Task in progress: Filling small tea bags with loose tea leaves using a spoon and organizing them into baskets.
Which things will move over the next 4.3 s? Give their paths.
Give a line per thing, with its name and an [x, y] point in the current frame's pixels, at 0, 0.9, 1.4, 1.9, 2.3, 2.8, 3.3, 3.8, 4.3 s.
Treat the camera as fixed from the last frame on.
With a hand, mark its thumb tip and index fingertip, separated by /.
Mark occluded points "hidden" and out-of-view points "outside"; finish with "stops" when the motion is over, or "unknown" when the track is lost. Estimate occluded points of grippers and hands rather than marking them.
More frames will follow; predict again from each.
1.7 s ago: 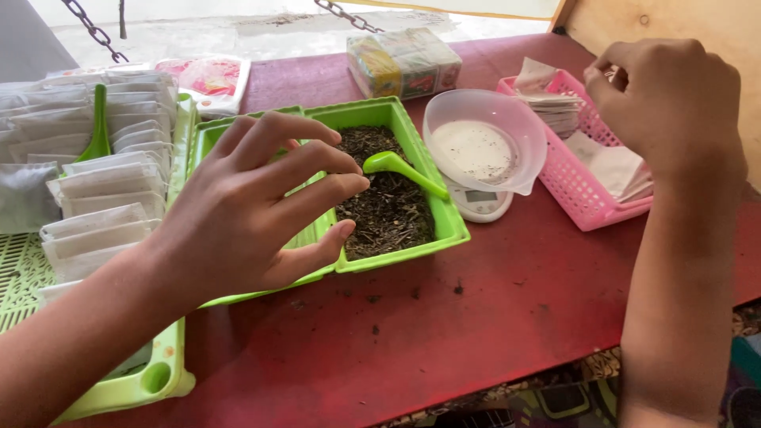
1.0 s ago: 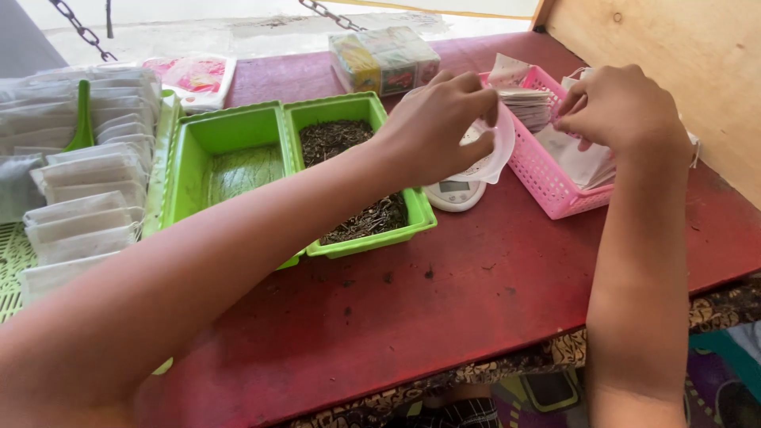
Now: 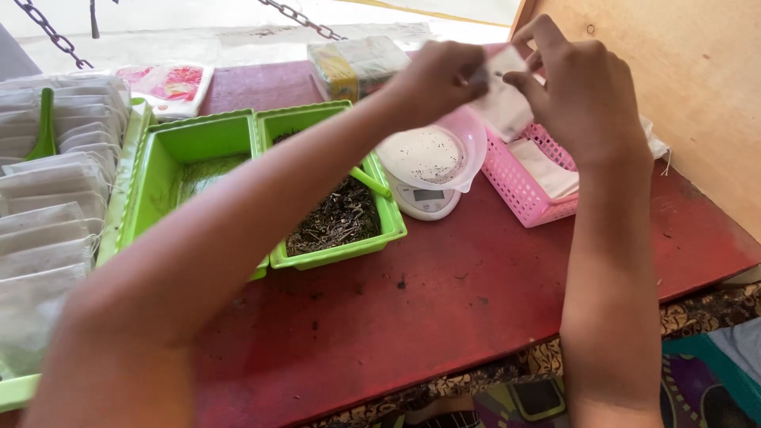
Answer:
white drawstring tea bag: [504, 95] [287, 150] [301, 181] [288, 186] [286, 212] [283, 205] [296, 182] [298, 181] [288, 207]
left hand: [486, 85]/[476, 87] [283, 174]/[259, 174] [303, 196]/[289, 204] [283, 190]/[275, 188] [323, 255]/[306, 176] [319, 238]/[310, 149] [282, 222]/[288, 131] [282, 240]/[287, 127] [316, 248]/[302, 152]
right hand: [507, 85]/[522, 46] [321, 161]/[340, 145] [301, 187]/[313, 167] [310, 180]/[308, 190] [302, 189]/[302, 183] [300, 190]/[305, 165] [330, 177]/[346, 171] [320, 176]/[313, 163] [313, 206]/[300, 192]

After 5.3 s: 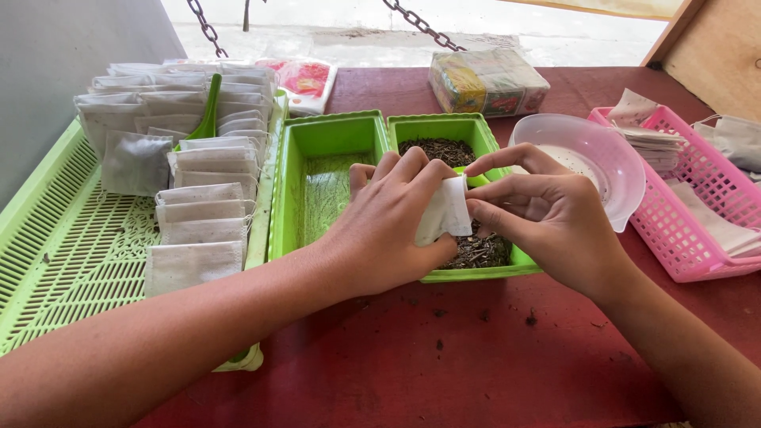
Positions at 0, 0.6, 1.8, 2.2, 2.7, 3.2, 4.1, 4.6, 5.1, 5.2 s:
white drawstring tea bag: [445, 210] [433, 189] [408, 178] [412, 184] [412, 190] [417, 202] [406, 193] stops
green plastic spoon: [476, 181] [476, 181] [485, 139] [487, 160] [484, 183] [480, 191] [471, 195] [471, 198] [472, 193] [474, 190]
left hand: [450, 246]/[450, 189] [460, 217]/[428, 181] [430, 202]/[423, 152] [425, 214]/[433, 155] [429, 215]/[436, 163] [435, 226]/[444, 154] [423, 217]/[423, 152] [421, 215]/[417, 152] [417, 216]/[404, 178] [417, 212]/[403, 180]
right hand: [471, 210]/[463, 200] [485, 209]/[501, 196] [521, 140]/[511, 131] [534, 180]/[503, 153] [510, 175]/[508, 170] [499, 176]/[495, 178] [482, 189]/[479, 181] [487, 190]/[483, 188] [490, 179]/[490, 181] [494, 176]/[494, 176]

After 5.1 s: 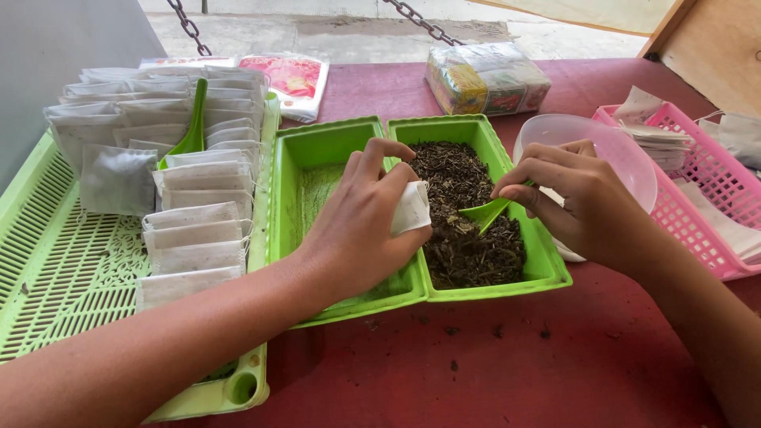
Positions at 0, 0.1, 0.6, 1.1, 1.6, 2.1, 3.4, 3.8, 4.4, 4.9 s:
white drawstring tea bag: [411, 208] [412, 208] [413, 212] [423, 224] [432, 221] [422, 195] [491, 167] [482, 173] [467, 171] [481, 183]
green plastic spoon: [487, 212] [491, 208] [503, 195] [482, 209] [465, 215] [476, 168] hidden hidden hidden [520, 236]
left hand: [426, 233]/[412, 193] [427, 229]/[411, 196] [434, 238]/[411, 202] [439, 250]/[427, 205] [453, 246]/[439, 207] [465, 215]/[444, 192] [484, 234]/[457, 158] [462, 217]/[450, 192] [461, 211]/[457, 201] [466, 219]/[467, 207]
right hand: [504, 193]/[503, 194] [508, 190]/[507, 188] [532, 159]/[524, 174] [512, 185]/[507, 191] [474, 225]/[484, 202] [519, 192]/[556, 221] [505, 202]/[522, 219] [500, 206]/[496, 176] [490, 213]/[503, 203] [477, 230]/[480, 184]

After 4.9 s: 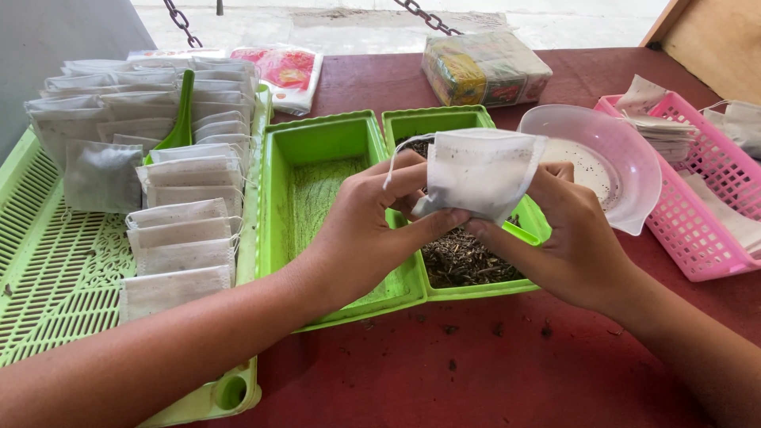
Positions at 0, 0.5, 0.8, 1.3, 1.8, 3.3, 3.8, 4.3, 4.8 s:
white drawstring tea bag: [478, 176] [497, 165] [493, 162] [495, 171] [489, 160] [469, 169] [478, 182] [471, 212] [586, 110]
left hand: [463, 214]/[464, 202] [460, 211]/[442, 193] [455, 205]/[442, 190] [469, 220]/[457, 199] [457, 207]/[451, 199] [464, 206]/[461, 190] [482, 225]/[467, 207] [496, 229]/[449, 233] [593, 121]/[574, 116]
right hand: [475, 225]/[478, 177] [498, 200]/[493, 180] [474, 223]/[478, 199] [483, 222]/[481, 194] [472, 225]/[478, 197] [483, 224]/[465, 187] [500, 217]/[485, 212] [499, 233]/[500, 242] [622, 104]/[637, 128]

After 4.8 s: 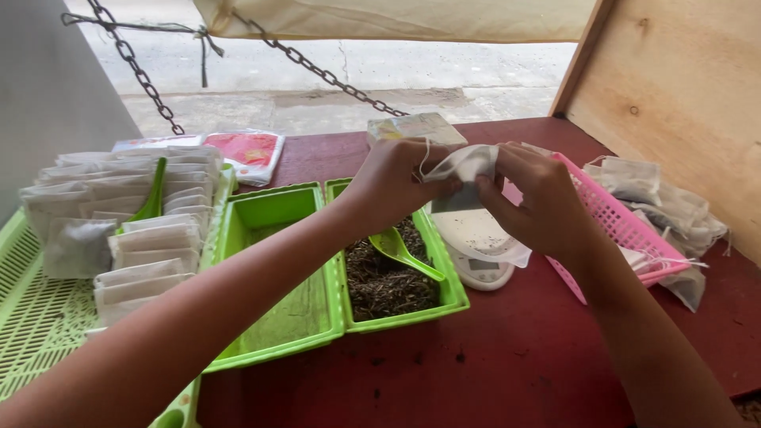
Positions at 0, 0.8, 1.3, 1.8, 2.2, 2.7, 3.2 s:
white drawstring tea bag: [464, 176] [478, 199] [473, 198] stops
left hand: [459, 185]/[447, 182] [470, 202]/[470, 190] [465, 187]/[473, 163] [450, 202]/[465, 200] [365, 187]/[369, 183] [358, 190]/[367, 193] [359, 191]/[365, 194]
right hand: [470, 173]/[486, 189] [462, 210]/[493, 177] [479, 207]/[500, 189] [485, 213]/[481, 210] [509, 181]/[503, 180] [513, 176]/[510, 180] [513, 175]/[512, 176]

